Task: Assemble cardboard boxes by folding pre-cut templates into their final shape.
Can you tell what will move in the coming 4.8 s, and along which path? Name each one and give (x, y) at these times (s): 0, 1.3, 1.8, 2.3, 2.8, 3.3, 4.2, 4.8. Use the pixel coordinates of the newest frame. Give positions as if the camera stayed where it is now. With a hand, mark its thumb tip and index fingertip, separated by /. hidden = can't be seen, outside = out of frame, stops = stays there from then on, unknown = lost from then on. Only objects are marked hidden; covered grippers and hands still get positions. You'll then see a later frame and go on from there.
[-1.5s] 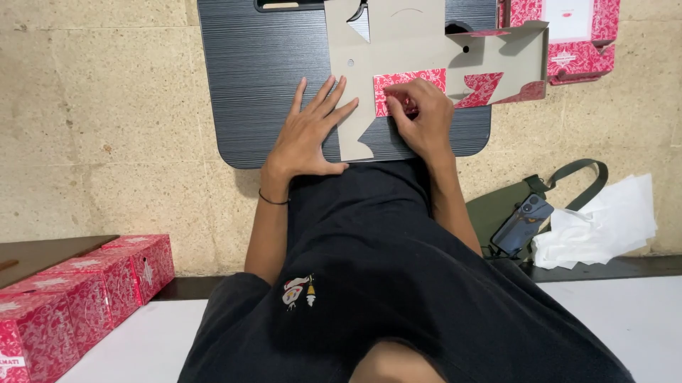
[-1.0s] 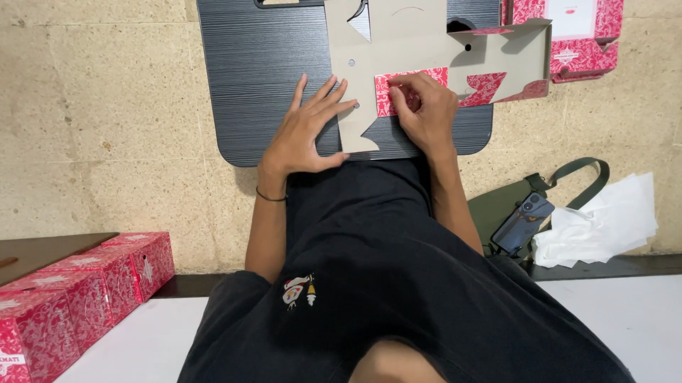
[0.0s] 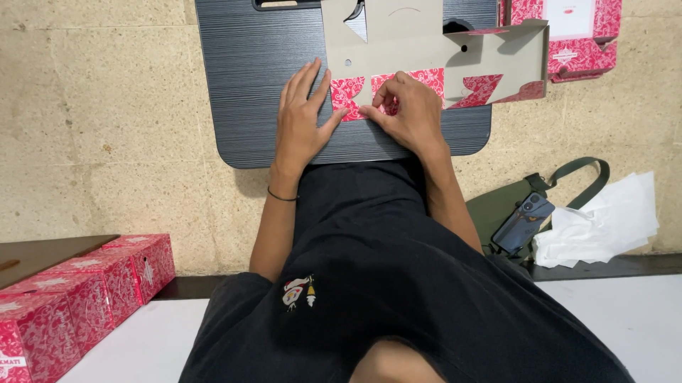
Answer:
pink patterned cardboard box template: (432, 57) (429, 59) (428, 61) (430, 59) (434, 60) (433, 64) (430, 63) (411, 79)
left hand: (349, 108)/(331, 70) (349, 105)/(345, 83) (349, 79)/(333, 3) (348, 57)/outside (356, 103)/(351, 72) (358, 96)/(360, 80) (346, 88)/(332, 65) (330, 87)/(305, 47)
right hand: (358, 108)/(377, 108) (355, 112)/(377, 106) (357, 114)/(377, 109) (359, 108)/(378, 106) (358, 107)/(379, 106) (369, 109)/(379, 105) (358, 113)/(376, 108) (334, 133)/(342, 90)

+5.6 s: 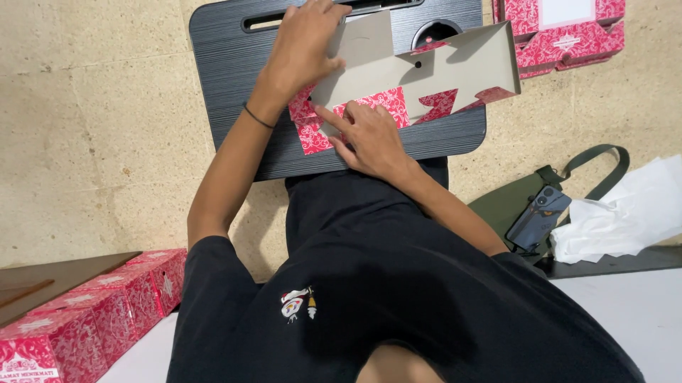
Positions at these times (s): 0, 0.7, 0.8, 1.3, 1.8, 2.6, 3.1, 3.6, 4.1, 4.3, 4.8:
pink patterned cardboard box template: (400, 78) (403, 87) (403, 87) (405, 86) (406, 85) (396, 67) (255, 54) (295, 86) (316, 81) stops
left hand: (340, 63)/(347, 10) (359, 124)/(359, 88) (359, 125)/(359, 89) (362, 124)/(361, 87) (366, 102)/(359, 101) (355, 76)/(343, 65) (294, 80)/(278, 55) (314, 130)/(317, 125) (293, 195)/(289, 186) (308, 195)/(303, 174) (307, 191)/(298, 174)
right hand: (331, 138)/(317, 107) (357, 151)/(364, 153) (358, 145)/(363, 132) (342, 112)/(366, 59) (364, 104)/(381, 59) (457, 120)/(429, 120) (390, 136)/(396, 119) (391, 116)/(413, 107) (473, 126)/(488, 121) (472, 130)/(487, 124) (476, 144)/(492, 138)

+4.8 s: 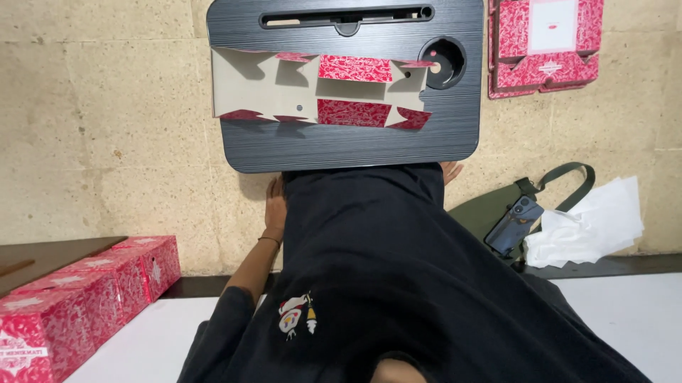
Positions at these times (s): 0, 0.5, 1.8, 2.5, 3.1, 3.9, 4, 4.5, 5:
pink patterned cardboard box template: (320, 88) (320, 88) (324, 101) (297, 86) (302, 88) (303, 86) (302, 85) (307, 88) (309, 81)
left hand: (298, 195)/(290, 177) (300, 191)/(292, 173) (311, 173)/(311, 158) (310, 124)/(275, 99) (330, 116)/(328, 127) (333, 117)/(331, 133) (332, 117)/(331, 131) (336, 118)/(336, 131) (335, 109)/(331, 121)
right hand: (471, 163)/(486, 158) (464, 162)/(480, 157) (418, 148)/(425, 134) (381, 144)/(383, 142) (381, 117)/(386, 114) (383, 115)/(384, 107) (381, 115)/(382, 108) (380, 122)/(384, 114) (387, 112)/(387, 104)

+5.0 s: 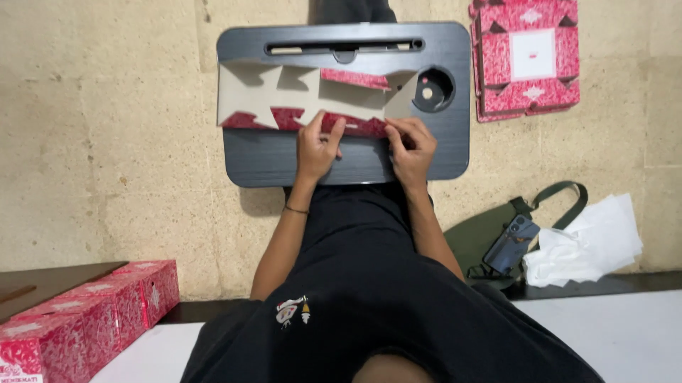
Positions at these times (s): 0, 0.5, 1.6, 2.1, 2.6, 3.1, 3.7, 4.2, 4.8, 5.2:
pink patterned cardboard box template: (317, 99) (317, 98) (325, 96) (317, 104) (275, 144) (301, 122) (303, 109) (301, 115) (310, 129) (312, 156)
black lap desk with cup holder: (344, 104) (344, 104) (344, 104) (344, 104) (346, 97) (349, 120) (339, 115) stops
left hand: (341, 121)/(338, 133) (339, 121)/(336, 128) (346, 125)/(350, 130) (330, 164)/(320, 121) (301, 181)/(305, 146) (341, 165)/(348, 149) (326, 181)/(330, 182) (274, 148)/(259, 137) (295, 153)/(284, 138) (318, 168)/(303, 147)
right hand: (389, 124)/(389, 117) (388, 126)/(387, 116) (384, 130)/(388, 131) (380, 136)/(391, 125) (453, 125)/(502, 101) (462, 134)/(483, 101) (456, 135)/(491, 106) (369, 147)/(380, 126) (383, 144)/(387, 150) (380, 166)/(384, 181)

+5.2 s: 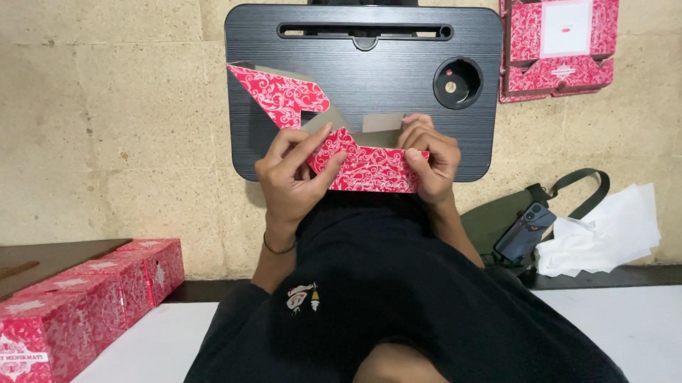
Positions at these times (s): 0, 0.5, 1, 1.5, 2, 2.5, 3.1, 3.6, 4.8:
pink patterned cardboard box template: (336, 138) (341, 141) (360, 136) (360, 136) (325, 128) (357, 143) (366, 157) (389, 132) (389, 138)
left hand: (340, 152)/(326, 128) (353, 157)/(343, 135) (373, 179)/(362, 140) (375, 189)/(376, 141) (323, 166)/(307, 132) (333, 170)/(322, 137) (328, 179)/(329, 137) (321, 189)/(315, 135) (361, 170)/(362, 128)
right hand: (406, 151)/(408, 166) (404, 149)/(407, 166) (404, 148)/(405, 165) (396, 147)/(397, 160) (443, 131)/(437, 127) (388, 172)/(383, 133) (398, 177)/(396, 164) (394, 163)/(392, 151) (376, 158)/(396, 140)

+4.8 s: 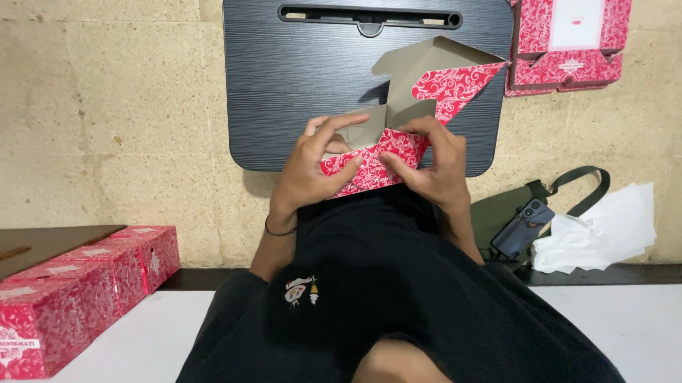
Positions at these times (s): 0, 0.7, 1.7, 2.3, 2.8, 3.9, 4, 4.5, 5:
left hand: (366, 163)/(368, 119) (366, 148)/(361, 119) (355, 150)/(346, 122) (363, 152)/(355, 128) (356, 151)/(355, 140) (349, 140)/(367, 124) (350, 141)/(370, 125) (354, 140)/(347, 109) (365, 145)/(362, 129)
right hand: (381, 151)/(402, 132) (391, 146)/(377, 139) (392, 142)/(381, 133) (390, 145)/(380, 140) (390, 144)/(380, 137) (392, 147)/(382, 136) (392, 147)/(383, 137) (390, 151)/(380, 144) (390, 150)/(379, 144)

